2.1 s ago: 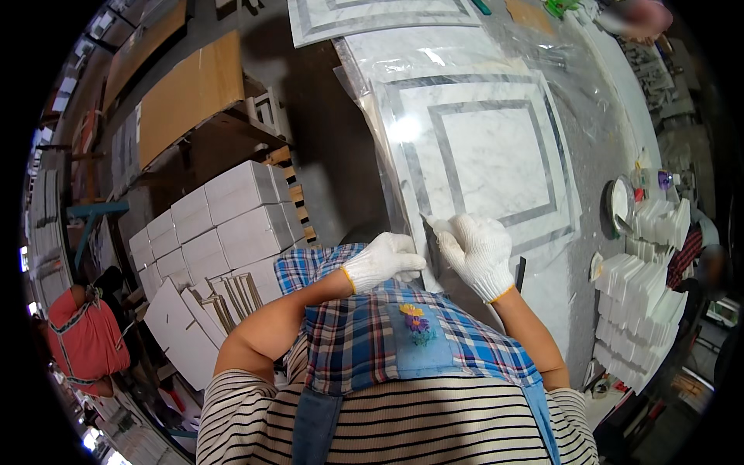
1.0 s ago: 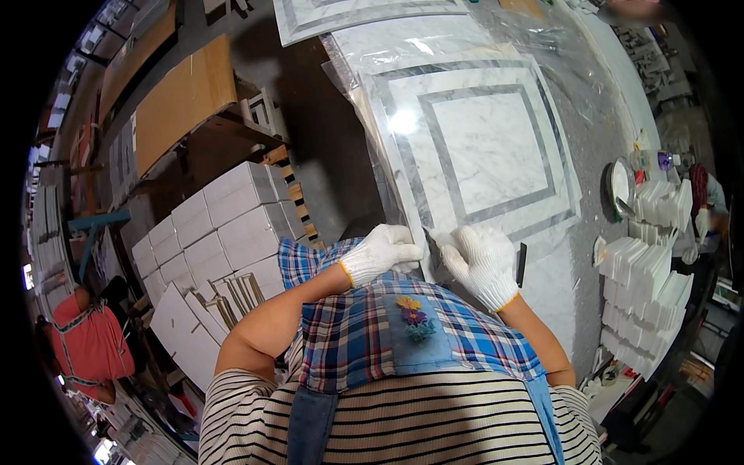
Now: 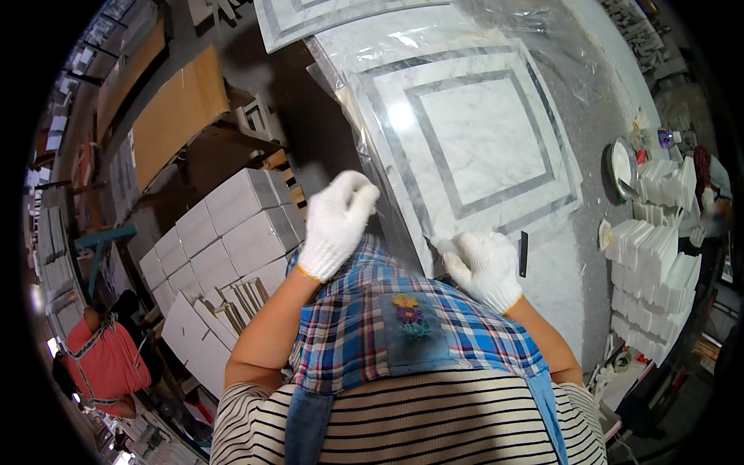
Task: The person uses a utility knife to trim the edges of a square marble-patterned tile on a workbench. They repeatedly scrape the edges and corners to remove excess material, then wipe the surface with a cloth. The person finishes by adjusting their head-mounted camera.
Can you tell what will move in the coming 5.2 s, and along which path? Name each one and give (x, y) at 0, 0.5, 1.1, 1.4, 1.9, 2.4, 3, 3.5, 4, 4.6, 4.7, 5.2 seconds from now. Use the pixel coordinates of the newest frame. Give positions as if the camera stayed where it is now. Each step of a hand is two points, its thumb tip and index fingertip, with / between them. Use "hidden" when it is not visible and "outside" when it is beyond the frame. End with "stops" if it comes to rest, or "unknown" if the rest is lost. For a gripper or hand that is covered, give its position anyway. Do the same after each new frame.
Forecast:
small translucent glue bottle: (448, 246) (461, 238) (463, 204) (455, 225) (457, 268) (456, 272) (459, 276) stops
left hand: (370, 189)/(370, 192) (386, 175)/(377, 183) (382, 167)/(366, 173) (391, 207)/(366, 171) stops
right hand: (449, 253)/(463, 252) (462, 245)/(466, 231) (467, 212)/(472, 202) (458, 231)/(464, 217) (457, 276)/(461, 264) (455, 280)/(463, 267) (460, 285)/(467, 271) (460, 286)/(467, 272) (461, 282)/(468, 271) (462, 287)/(470, 276) stops

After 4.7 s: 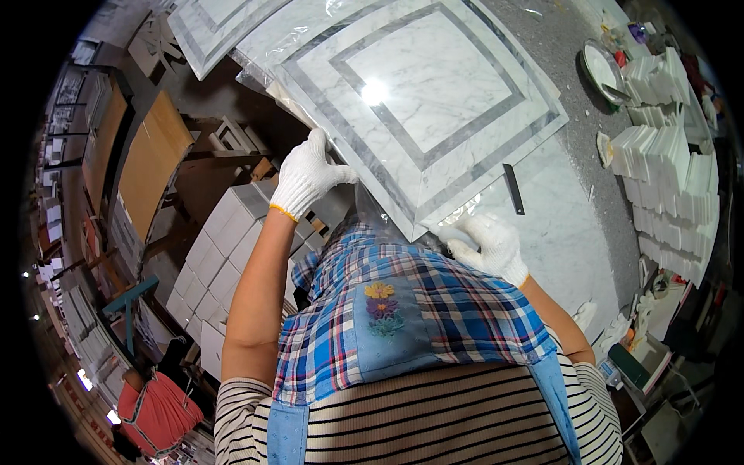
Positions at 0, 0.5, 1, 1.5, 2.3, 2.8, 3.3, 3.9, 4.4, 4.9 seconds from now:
small translucent glue bottle: (451, 235) (453, 233) (456, 232) (455, 233) (452, 235) (453, 230) (460, 228) (477, 209) (543, 172) (571, 139)
left hand: (357, 177)/(322, 150) (356, 178)/(322, 151) (362, 173)/(347, 189) (363, 180)/(401, 208) (361, 177)/(408, 210) (364, 179)/(405, 203) (362, 179)/(399, 196) (354, 180)/(393, 199) (352, 177)/(390, 196) (350, 177)/(384, 194)
right hand: (452, 243)/(459, 228) (455, 244)/(460, 228) (457, 241)/(462, 227) (457, 244)/(462, 228) (452, 245)/(456, 227) (456, 241)/(463, 227) (462, 239)/(465, 222) (476, 223)/(482, 204) (540, 172)/(545, 166) (571, 143)/(577, 138)

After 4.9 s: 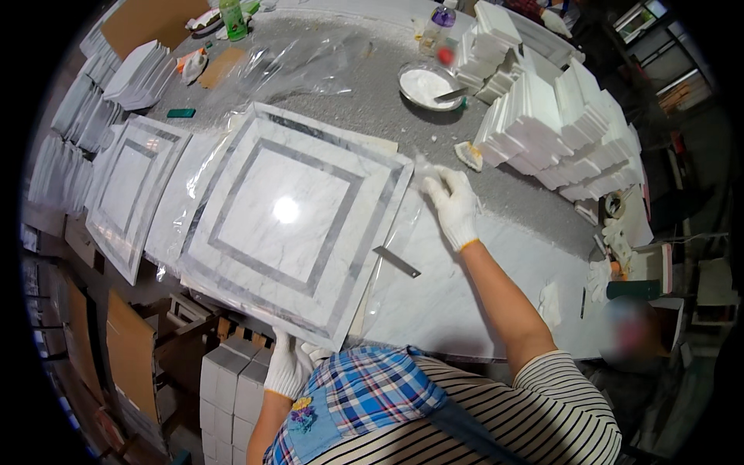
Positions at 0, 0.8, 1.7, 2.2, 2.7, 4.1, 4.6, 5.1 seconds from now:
small translucent glue bottle: (428, 177) (428, 129) (428, 129) (428, 129) (430, 127) (428, 184) stops
right hand: (429, 181)/(434, 170) (436, 149)/(452, 135) (408, 182)/(419, 182) (427, 178)/(432, 174) (426, 133)/(440, 117) (423, 189)/(431, 180) stops

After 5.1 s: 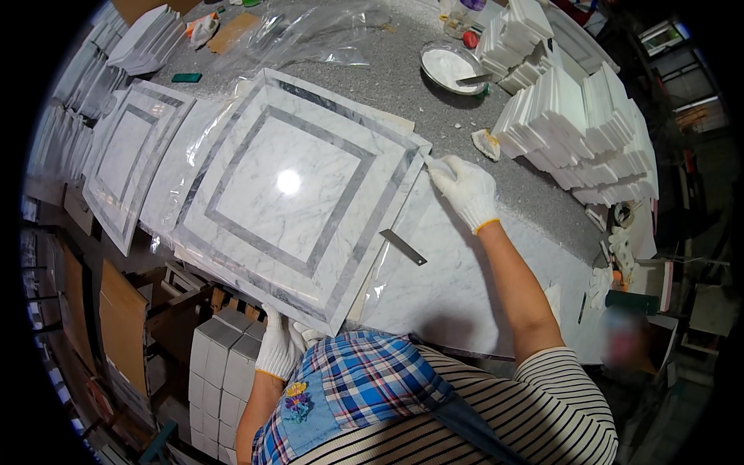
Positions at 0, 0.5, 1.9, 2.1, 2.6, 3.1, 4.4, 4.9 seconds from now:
small translucent glue bottle: (441, 169) (438, 172) (436, 172) (434, 173) (431, 181) (426, 187) (417, 203) (411, 212)
right hand: (436, 173)/(443, 165) (434, 177)/(442, 170) (432, 176)/(441, 170) (432, 177)/(440, 170) (428, 186)/(437, 178) (423, 192)/(436, 190) (418, 212)/(428, 201) (413, 220)/(422, 209)

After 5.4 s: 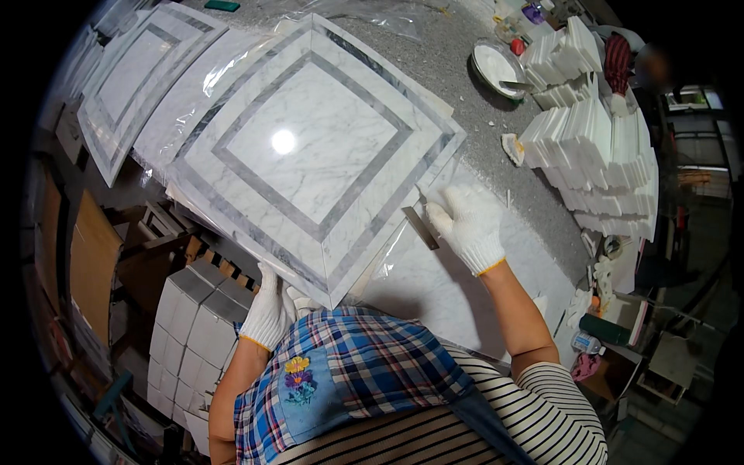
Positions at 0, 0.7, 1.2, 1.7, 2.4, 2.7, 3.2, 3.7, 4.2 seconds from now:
small translucent glue bottle: (437, 200) (424, 217) (418, 225) (413, 230) (400, 248) (394, 255) (386, 266) (386, 267) (379, 275)
right hand: (433, 207)/(444, 200) (419, 225)/(434, 220) (418, 233)/(427, 224) (414, 236)/(421, 228) (400, 256)/(418, 253) (395, 263)/(409, 259) (386, 276)/(393, 264) (386, 276)/(397, 266) (382, 280)/(380, 260)

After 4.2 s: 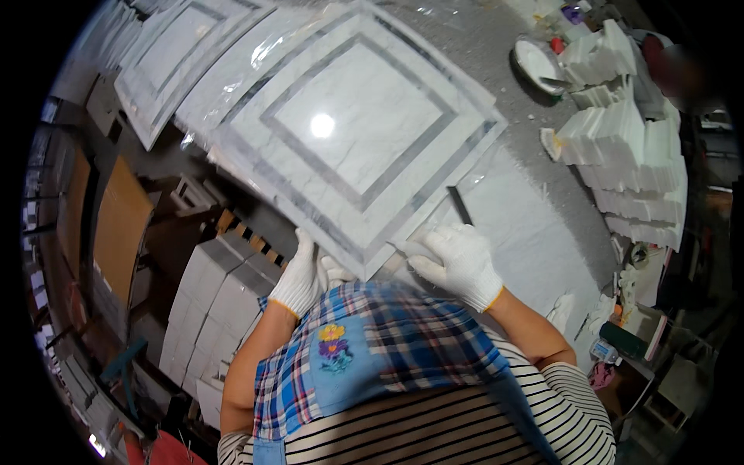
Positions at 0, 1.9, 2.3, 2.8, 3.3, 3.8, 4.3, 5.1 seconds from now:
small translucent glue bottle: (416, 250) (522, 125) stops
flat metal knife blade: (460, 207) (460, 207) (460, 207) (460, 207) (460, 207) (460, 207) (457, 210) (466, 170)
left hand: (300, 224)/(339, 231) (298, 227)/(337, 234) (303, 222)/(340, 228) (307, 224)/(365, 253) (307, 223)/(362, 246) stops
right hand: (419, 255)/(418, 235) (499, 121)/(498, 126) (498, 122)/(497, 128) (500, 121)/(497, 125) (501, 124)/(495, 123) (496, 159)/(500, 147) (458, 224)/(467, 215) (466, 192)/(468, 193)

